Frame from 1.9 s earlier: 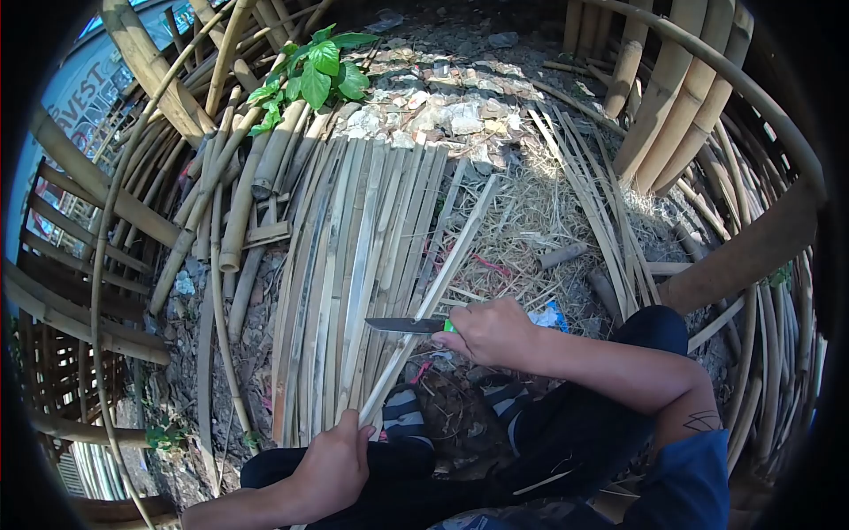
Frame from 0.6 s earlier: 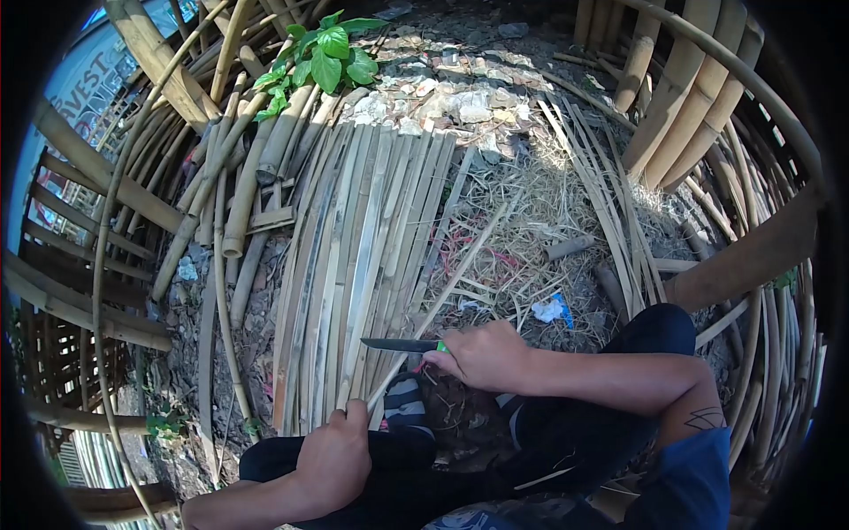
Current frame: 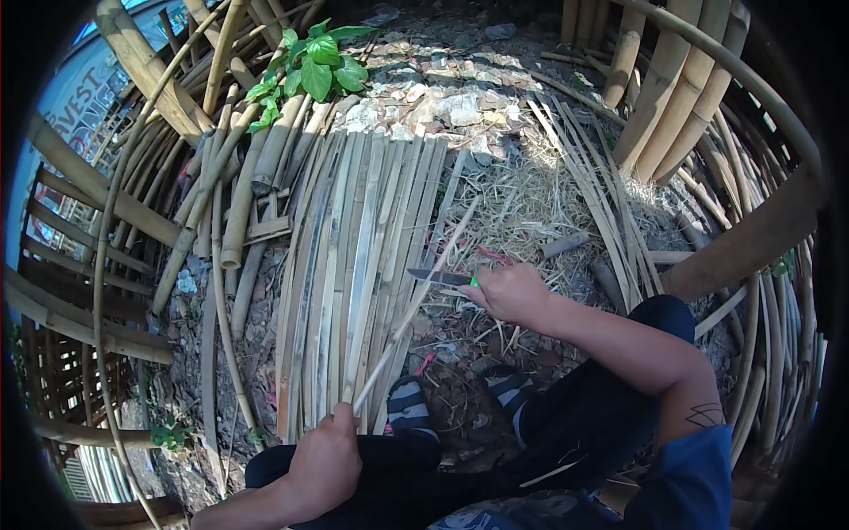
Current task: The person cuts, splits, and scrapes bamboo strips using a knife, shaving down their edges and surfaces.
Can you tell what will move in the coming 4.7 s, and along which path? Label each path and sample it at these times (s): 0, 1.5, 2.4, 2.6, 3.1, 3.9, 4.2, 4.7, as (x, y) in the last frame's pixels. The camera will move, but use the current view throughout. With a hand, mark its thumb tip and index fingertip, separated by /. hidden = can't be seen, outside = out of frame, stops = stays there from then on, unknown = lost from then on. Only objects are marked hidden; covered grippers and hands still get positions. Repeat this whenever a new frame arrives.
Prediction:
knife with green handle: (464, 281) (466, 259) (432, 358) (473, 260) (439, 317) (434, 343) (502, 204) (423, 352)
right hand: (466, 288)/(492, 280) (469, 278)/(489, 286) (445, 369)/(471, 351) (474, 271)/(505, 270) (447, 328)/(468, 318) (457, 338)/(474, 321) (507, 217)/(515, 234) (430, 362)/(453, 348)

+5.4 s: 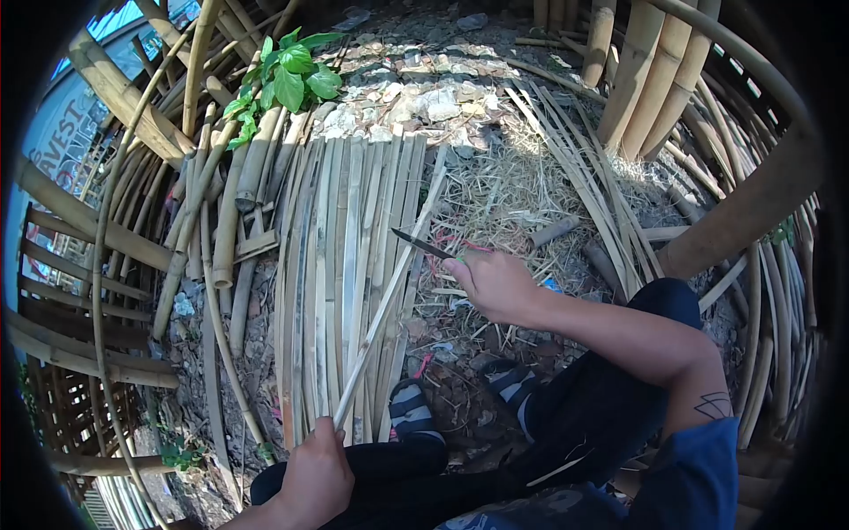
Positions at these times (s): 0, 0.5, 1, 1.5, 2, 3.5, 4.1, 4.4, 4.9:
knife with green handle: (444, 256) (455, 245) (495, 160) (424, 273) (456, 247) (468, 195) (566, 105) (471, 202) (474, 190)
long thin bamboo strip: (389, 294) (404, 304) (371, 294) (402, 304) (414, 314) (420, 247) (365, 241) (392, 241) (408, 265)
left hand: (344, 439)/(333, 439) (350, 445)/(339, 445) (334, 445)/(325, 447) (348, 456)/(339, 457) (357, 457)/(347, 458) (359, 442)/(350, 447) (343, 454)/(341, 460) (358, 461)/(346, 435) (365, 464)/(342, 431)
right hand: (447, 266)/(471, 275) (456, 255)/(484, 253) (505, 153)/(511, 198) (425, 289)/(453, 284) (463, 259)/(489, 248) (473, 202)/(495, 209) (572, 105)/(573, 147) (482, 211)/(501, 212) (476, 203)/(507, 202)

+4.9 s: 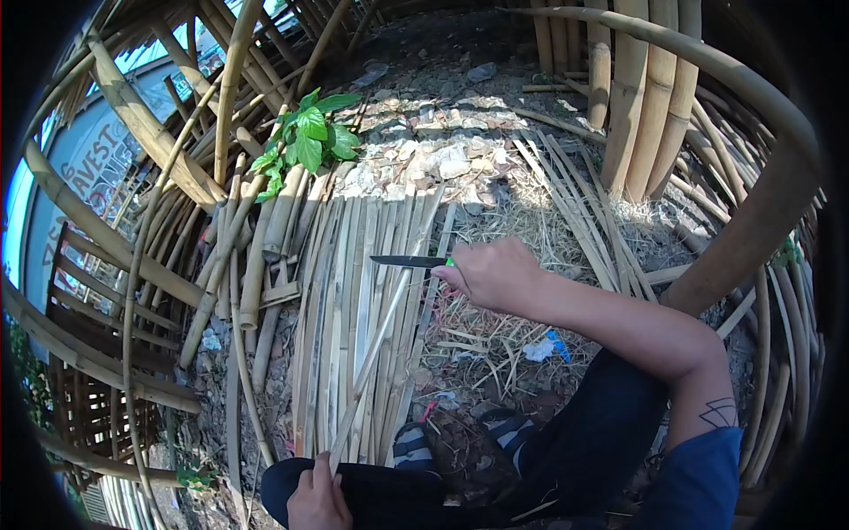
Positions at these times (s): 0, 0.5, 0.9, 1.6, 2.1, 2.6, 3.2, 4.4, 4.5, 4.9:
knife with green handle: (439, 262) (475, 245) (441, 287) (460, 273) (548, 189) (408, 281) (464, 260) (443, 270) (449, 268) (572, 172)
long thin bamboo strip: (385, 326) (400, 332) (393, 337) (396, 344) (348, 324) (374, 332) (390, 350) (379, 355) (379, 356) (366, 362)
left hand: (337, 480)/(322, 452) (336, 484)/(329, 465) (335, 485)/(329, 470) (335, 485)/(331, 473) (310, 485)/(312, 487) (324, 489)/(318, 480) (325, 493)/(325, 482) (315, 502)/(316, 494) (316, 499)/(316, 495) (313, 505)/(308, 496)
right hand: (437, 275)/(472, 270) (475, 258)/(506, 246) (447, 290)/(476, 288) (462, 279)/(490, 264) (552, 188)/(562, 210) (410, 296)/(448, 287) (465, 274)/(495, 254) (445, 285)/(474, 270) (451, 280)/(482, 262) (574, 168)/(585, 182)

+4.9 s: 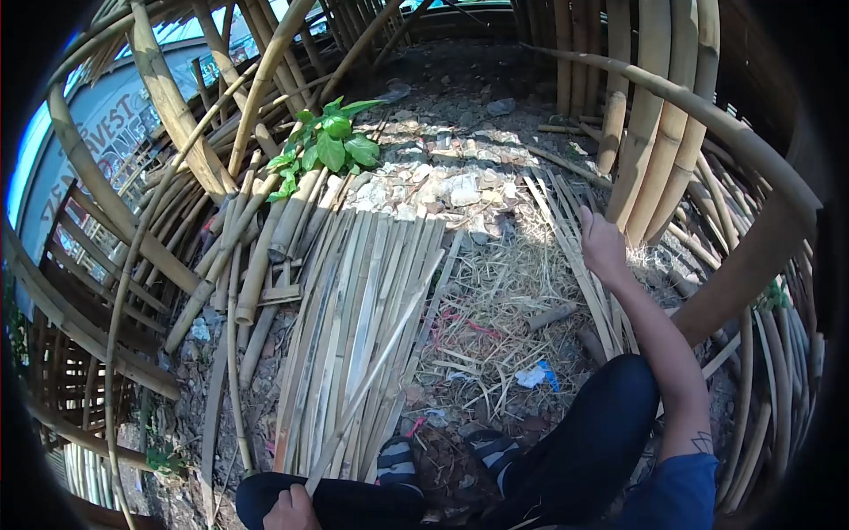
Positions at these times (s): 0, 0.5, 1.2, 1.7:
knife with green handle: (582, 212) (453, 288) (461, 294) (578, 263)
long thin bamboo strip: (378, 366) (378, 366) (401, 363) (359, 353)
right hand: (585, 209)/(593, 222) (458, 296)/(480, 298) (463, 306)/(494, 285) (580, 261)/(590, 274)

